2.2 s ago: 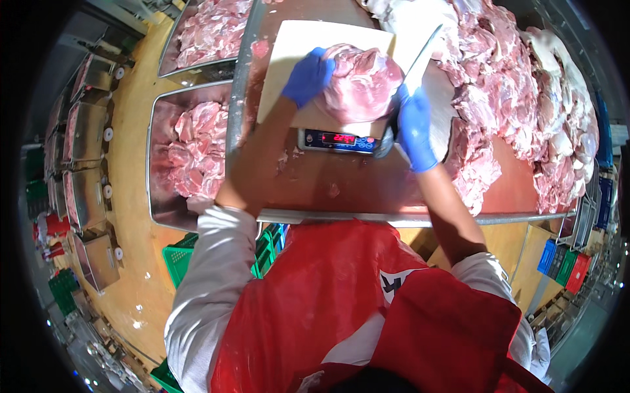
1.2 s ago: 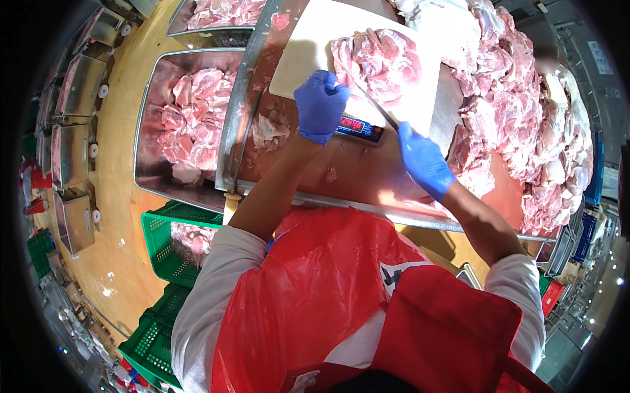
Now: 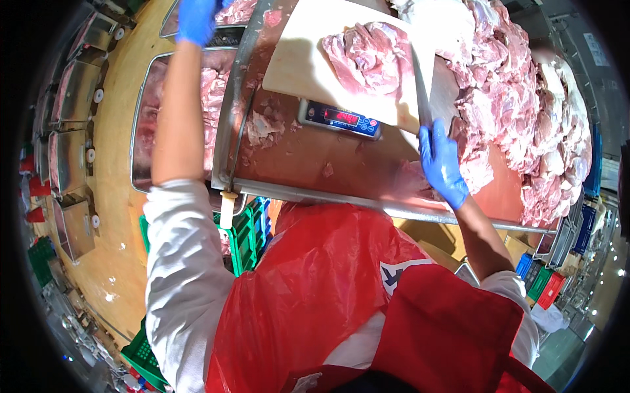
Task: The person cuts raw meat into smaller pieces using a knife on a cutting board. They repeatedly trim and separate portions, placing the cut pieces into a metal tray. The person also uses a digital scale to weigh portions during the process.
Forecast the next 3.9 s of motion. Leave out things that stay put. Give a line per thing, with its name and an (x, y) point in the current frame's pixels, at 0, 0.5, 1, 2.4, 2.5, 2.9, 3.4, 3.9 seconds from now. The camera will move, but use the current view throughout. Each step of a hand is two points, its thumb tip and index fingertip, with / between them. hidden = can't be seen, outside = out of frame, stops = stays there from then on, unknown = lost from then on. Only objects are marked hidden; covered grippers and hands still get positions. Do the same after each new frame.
black-handled butcher knife: (424, 110) (417, 60) (378, 65) (445, 94) (455, 116) (403, 91) (407, 57) (398, 73)
rounded chunk of raw meat: (368, 59) (376, 52) (373, 49) (373, 53) (373, 53) (371, 54) (376, 56) (387, 56)
left hand: outside (341, 75)/(348, 56) (347, 82)/(343, 77) outside outside (376, 37)/(383, 22) (374, 54)/(359, 28) (381, 61)/(366, 35)
right hand: (423, 131)/(428, 131) (417, 55)/(412, 56) (376, 81)/(381, 84) (437, 105)/(435, 111) (447, 119)/(442, 124) (404, 84)/(397, 84) (403, 47)/(400, 59) (389, 64)/(394, 73)

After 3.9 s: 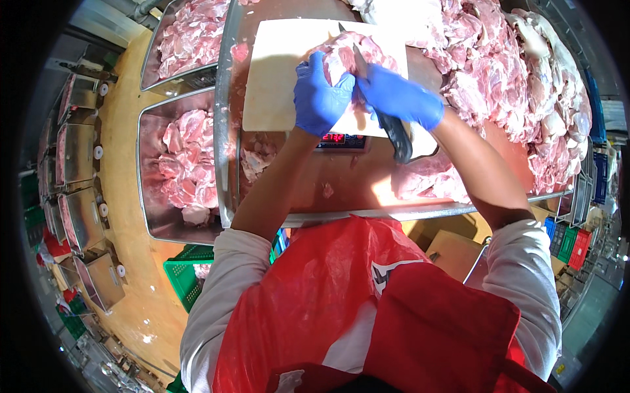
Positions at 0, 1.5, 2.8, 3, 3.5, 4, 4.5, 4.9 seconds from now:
black-handled butcher knife: (368, 84) (383, 86) (387, 176) (471, 185) (474, 174) (481, 184) (487, 181) (456, 162)
rounded chunk of raw meat: (352, 69) (336, 76) hidden hidden hidden hidden hidden hidden
large slab of raw meat: (441, 175) (441, 175) (441, 175) (441, 175) (464, 161) (463, 162) (445, 158) (434, 156)
thick flap of raw meat: hidden hidden hidden hidden hidden hidden (431, 113) (413, 119)
left hand: (348, 75)/(326, 54) (310, 63)/(293, 55) (255, 210)/(262, 191) (366, 208)/(376, 192) (445, 157)/(435, 126) (448, 150)/(450, 122) (434, 114)/(414, 109) (410, 104)/(414, 97)
right hand: (356, 78)/(365, 84) (376, 86)/(374, 87) (372, 174)/(365, 174) (469, 184)/(456, 186) (473, 176)/(467, 173) (478, 190)/(471, 186) (483, 185)/(480, 188) (459, 165)/(456, 167)

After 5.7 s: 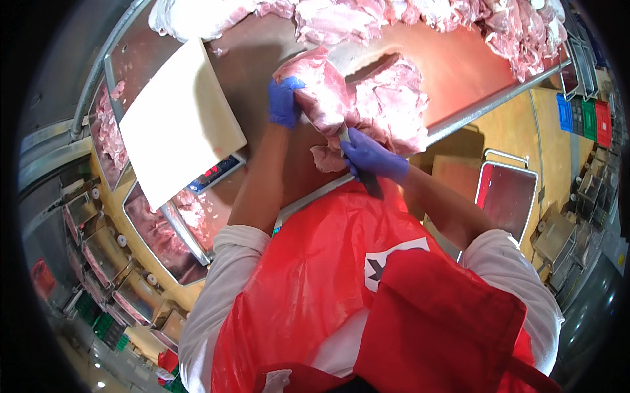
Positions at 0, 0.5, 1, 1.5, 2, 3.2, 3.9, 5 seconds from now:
black-handled butcher knife: (345, 140) (337, 140) (347, 176) (443, 97) (414, 107) (191, 122) (202, 132) (230, 160)
large slab of raw meat: (379, 108) (373, 111) (360, 115) (360, 115) (355, 117) (177, 124) (166, 135) (166, 135)
thick flap of raw meat: (317, 88) (315, 91) (297, 92) (68, 150) hidden hidden hidden hidden
left hand: (297, 77)/(300, 65) (294, 79)/(291, 63) (269, 67)/(252, 48) unknown
right hand: (339, 145)/(333, 140) (335, 145)/(339, 148) (360, 180)/(371, 180) (441, 94)/(441, 102) (413, 106)/(404, 102) (184, 117)/(184, 120) (211, 152)/(211, 149) (252, 168)/(245, 159)

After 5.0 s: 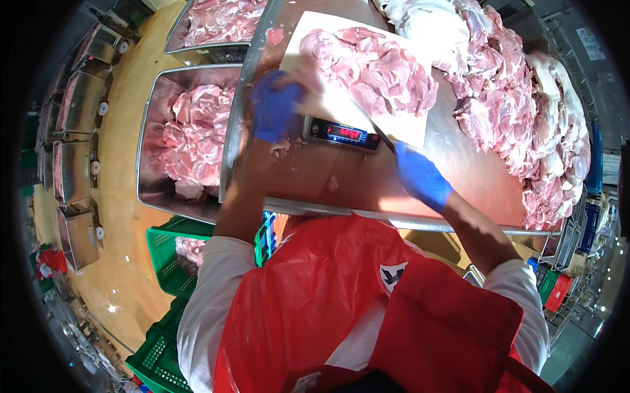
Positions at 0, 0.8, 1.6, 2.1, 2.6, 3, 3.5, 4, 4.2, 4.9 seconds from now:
black-handled butcher knife: (387, 141) (362, 102) (366, 150) (355, 93) (344, 108) (348, 97) (328, 103) (496, 183) (473, 163) (394, 106)
large slab of raw meat: (372, 69) (382, 73) (377, 77) (389, 88) (389, 88) (389, 88) (389, 88) (389, 88) (389, 88) (366, 91)
fatty cut of raw meat: hidden hidden (323, 79) (328, 102) (315, 95) (306, 114) (244, 24) hidden hidden hidden
left hand: (291, 85)/(291, 82) (340, 75)/(345, 46) (319, 64)/(321, 51) (316, 125)/(319, 121) (286, 114)/(298, 99) (278, 125)/(295, 107) (208, 17)/(217, 2) outside outside (401, 65)/(400, 61)
right hand: (402, 162)/(401, 152) (356, 116)/(366, 116) (366, 172)/(374, 171) (349, 119)/(357, 113) (336, 141)/(346, 133) (335, 127)/(348, 117) (328, 122)/(335, 116) (495, 174)/(485, 177) (476, 153)/(465, 153) (393, 103)/(387, 108)

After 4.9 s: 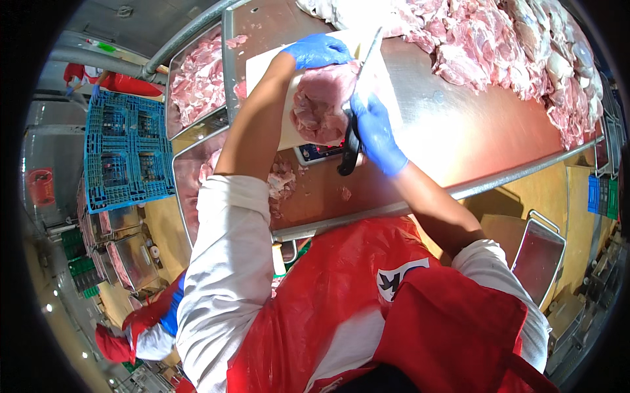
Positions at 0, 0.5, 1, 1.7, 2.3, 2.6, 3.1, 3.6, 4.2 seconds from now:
black-handled butcher knife: (356, 100) (372, 68) (349, 68) (271, 87) (316, 118) (279, 101) (386, 132) (412, 102) (357, 66)
large slab of raw meat: (327, 100) (303, 78) (308, 75) (308, 76) (303, 78) (300, 79) (302, 78) (302, 78) (319, 71)
left hand: (346, 59)/(347, 54) (253, 97)/(250, 83) (294, 75)/(282, 61) (279, 116)/(277, 115) (281, 117)/(278, 120) (274, 112)/(269, 114) (292, 112)/(282, 110) (188, 83)/(197, 88) (298, 56)/(298, 40)
right hand: (353, 98)/(351, 105) (367, 67)/(361, 67) (340, 63)/(334, 60) (284, 104)/(286, 96) (329, 132)/(329, 122) (295, 116)/(296, 107) (399, 147)/(400, 134) (411, 118)/(416, 120) (349, 67)/(343, 70)

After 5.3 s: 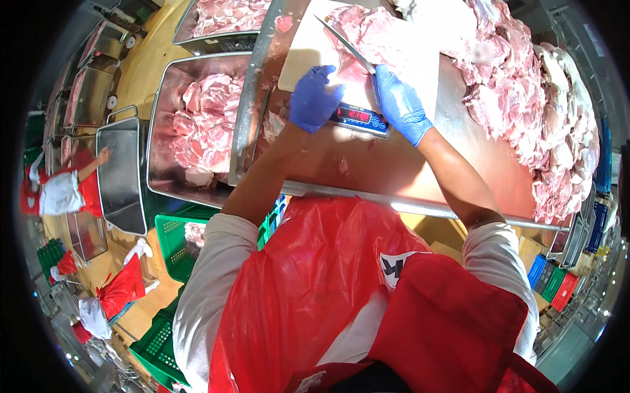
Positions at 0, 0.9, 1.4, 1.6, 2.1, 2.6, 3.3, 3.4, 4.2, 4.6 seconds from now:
black-handled butcher knife: (366, 65) (449, 107) (397, 88) (466, 118) (468, 128) (473, 93) (403, 96) (408, 99) (405, 42) (412, 40)
large slab of raw meat: (366, 44) (373, 45) (373, 44) (373, 44) (373, 44) (373, 44) (370, 62) (373, 63) (376, 60) (370, 56)
thin strip of meat: hidden hidden (364, 94) (346, 105) hidden hidden hidden hidden hidden hidden
left hand: (341, 85)/(333, 71) (369, 92)/(373, 81) (363, 103)/(362, 92) (330, 100)/(329, 93) outside outside (389, 32)/(394, 17) (392, 29)/(397, 16) (355, 44)/(346, 32) (348, 45)/(347, 36)
right hand: (378, 83)/(380, 76) (458, 119)/(458, 113) (404, 96)/(402, 91) (474, 127)/(472, 120) (462, 137)/(461, 137) (466, 98)/(461, 100) (403, 86)/(395, 85) (409, 90)/(401, 89) (403, 44)/(396, 46) (419, 47)/(411, 40)

